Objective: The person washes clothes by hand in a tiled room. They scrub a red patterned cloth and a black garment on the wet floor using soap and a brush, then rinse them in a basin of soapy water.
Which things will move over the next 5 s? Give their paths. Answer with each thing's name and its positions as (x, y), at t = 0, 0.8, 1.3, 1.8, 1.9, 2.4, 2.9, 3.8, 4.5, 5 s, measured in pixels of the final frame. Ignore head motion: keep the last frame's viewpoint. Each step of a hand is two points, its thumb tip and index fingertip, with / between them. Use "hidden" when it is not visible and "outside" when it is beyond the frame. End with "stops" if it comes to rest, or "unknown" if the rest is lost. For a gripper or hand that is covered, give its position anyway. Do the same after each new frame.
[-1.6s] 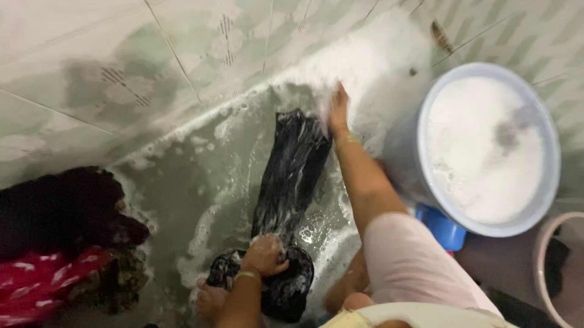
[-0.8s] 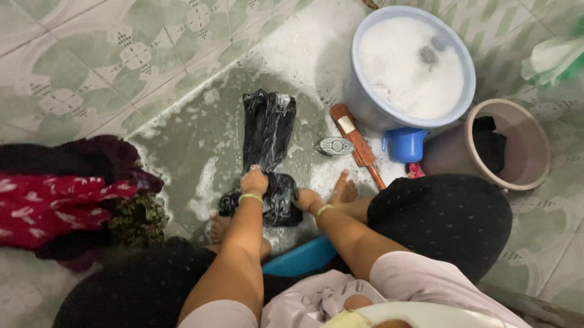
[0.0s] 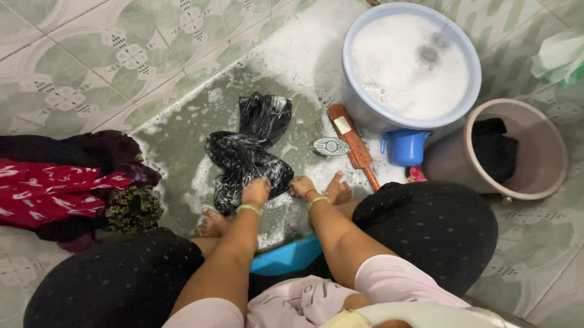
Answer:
black pants: (253, 155) (254, 137) (261, 143) (263, 141) (263, 143) (265, 145) (268, 150) (266, 161) (266, 146) (257, 149)
left hand: (269, 183)/(267, 182) (263, 155)/(258, 150) (256, 164)/(253, 155) (264, 164)/(260, 152) (264, 161)/(264, 151) (262, 168)/(259, 153) (265, 170)/(264, 155) (277, 175)/(279, 169) (243, 166)/(228, 177) (245, 177)/(234, 183)
right hand: (286, 178)/(285, 183) (249, 160)/(251, 157) (262, 135)/(253, 133) (268, 135)/(260, 132) unknown

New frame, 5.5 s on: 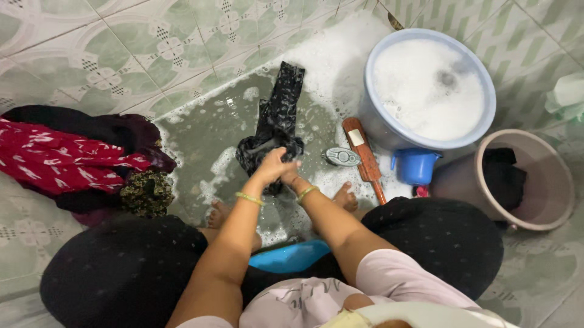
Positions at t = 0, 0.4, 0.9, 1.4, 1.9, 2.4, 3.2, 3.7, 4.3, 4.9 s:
black pants: (274, 137) (282, 141) (287, 144) (289, 148) (293, 151) (291, 159) (274, 160) (262, 153) (268, 159) (271, 167)
left hand: (295, 162)/(284, 149) (269, 163)/(267, 150) (278, 165)/(276, 153) (281, 172)/(279, 160) (280, 172)/(278, 160) (279, 170)/(276, 162) (240, 150)/(229, 155) (252, 159)/(253, 142) (260, 165)/(257, 155) (265, 148)/(267, 146)
right hand: (269, 157)/(262, 157) (279, 135)/(268, 131) (277, 141)/(269, 136) (276, 151)/(273, 142) (280, 143)/(271, 140) (276, 139)/(263, 135) (265, 154)/(259, 152) (319, 140)/(339, 137) (277, 174)/(279, 166) (273, 149)/(273, 149)

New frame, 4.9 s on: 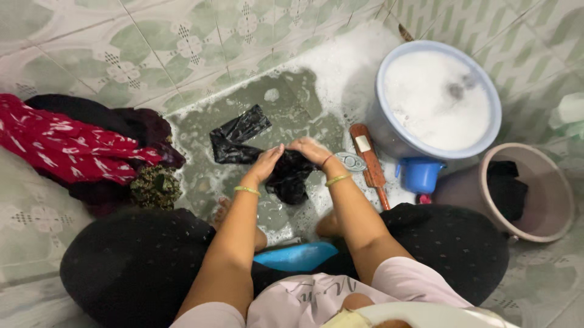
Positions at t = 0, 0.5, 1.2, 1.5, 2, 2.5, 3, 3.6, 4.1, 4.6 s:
black pants: (285, 167) (314, 110) (307, 141) (312, 105) (362, 31) (303, 143) (290, 126) (293, 139) (289, 138) (286, 129)
white soap bar: (363, 143) (363, 143) (363, 143) (363, 143) (363, 143) (363, 143) (357, 144) (351, 145) (319, 119) (273, 134)
left hand: (280, 149)/(282, 147) (276, 114)/(268, 94) (258, 111)/(241, 71) (263, 59)/(253, 28) (249, 51)/outside (284, 176)/(282, 170) (323, 126)/(321, 124) (290, 193)/(293, 167) (277, 214)/(292, 186) (276, 211)/(291, 187)
right hand: (289, 149)/(289, 150) (353, 59)/(356, 65) (441, 91)/(432, 83) (401, 88)/(405, 51) (446, 58)/(467, 31) (412, 104)/(420, 103) (335, 108)/(336, 100) (341, 144)/(343, 138) (308, 130)/(308, 118) (284, 139)/(272, 127)

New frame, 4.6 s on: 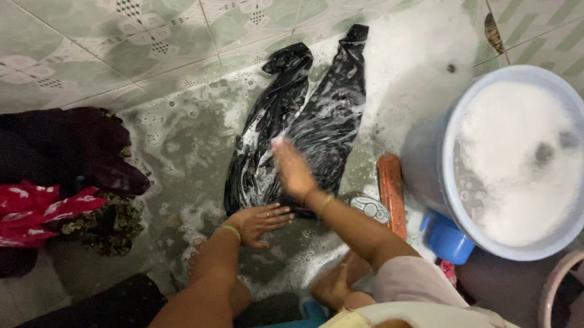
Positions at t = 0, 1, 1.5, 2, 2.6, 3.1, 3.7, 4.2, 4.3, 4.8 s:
black pants: (297, 137) (287, 138) (299, 143) (300, 148) (297, 150) (296, 145) (298, 145) (301, 144) (289, 152) (305, 150)
scrub brush with pink bristles: (370, 210) (370, 210) (370, 210) (370, 210) (333, 158) (345, 108) (273, 209) (254, 163) (304, 88) (357, 156)
white soap bar: (279, 146) (285, 154) (337, 154) (357, 166) (381, 180) stops
left hand: (267, 246)/(291, 222) (266, 239)/(289, 219) (274, 238)/(292, 210) (278, 234)/(295, 207) (275, 249)/(295, 216) (269, 255)/(292, 226) (272, 257)/(290, 226) (273, 258)/(295, 225) (272, 259)/(294, 227) (280, 240)/(299, 216)
right hand: (293, 155)/(279, 135) (278, 159)/(289, 131) (319, 161)/(325, 151) (396, 161)/(386, 157) (327, 164)/(344, 142) (319, 124)/(320, 125) (288, 149)/(283, 132) (265, 169)/(249, 157) (298, 109)/(293, 93) (345, 158)/(359, 146)

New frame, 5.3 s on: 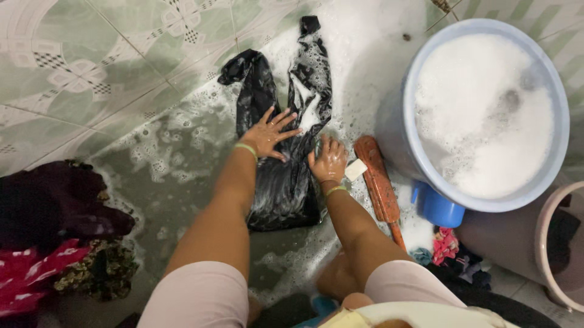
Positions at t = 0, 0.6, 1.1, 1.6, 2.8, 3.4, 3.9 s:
black pants: (281, 159) (253, 204) (250, 197) (249, 200) (254, 223) (220, 239) (176, 266)
scrub brush with pink bristles: (321, 149) (318, 144) (263, 133) (256, 96) (283, 124) stops
wooden washing paddle: (379, 185) (379, 185) (379, 185) (379, 185) (377, 206) (377, 151) (226, 185)
left hand: (284, 162)/(298, 131) (265, 246)/(259, 229) (266, 248)/(256, 235) (266, 249)/(257, 237) (269, 247)/(259, 220) (235, 199)/(203, 191) (201, 216)/(171, 226)
right hand: (312, 151)/(325, 134) (310, 141)/(322, 126) (260, 153)/(248, 143) (245, 164)/(224, 158) (378, 219)/(379, 222) (338, 175)/(339, 164) (270, 201)/(278, 198)

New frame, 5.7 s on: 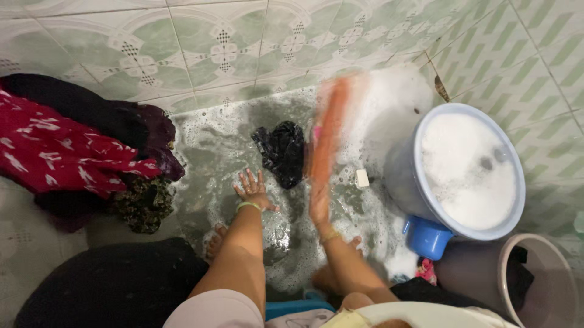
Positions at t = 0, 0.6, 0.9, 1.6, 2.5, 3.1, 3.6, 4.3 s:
black pants: (281, 152) (281, 152) (281, 152) (281, 152) (281, 152) (289, 148) (451, 143) (456, 163)
wooden washing paddle: (328, 132) (481, 159) (314, 132) (305, 164) (394, 220) stops
left hand: (277, 210)/(257, 170) (278, 209)/(256, 170) (277, 209)/(256, 171) (279, 211)/(256, 172) (274, 200)/(254, 164) (308, 166)/(294, 148) (433, 135)/(441, 124) (432, 183)/(436, 174)
right hand: (324, 175)/(331, 169) (375, 158)/(368, 151) (318, 177)/(317, 186) (320, 203)/(323, 201) (413, 175)/(405, 171) (453, 196)/(467, 191) (469, 197)/(480, 189) (430, 195)/(434, 187)

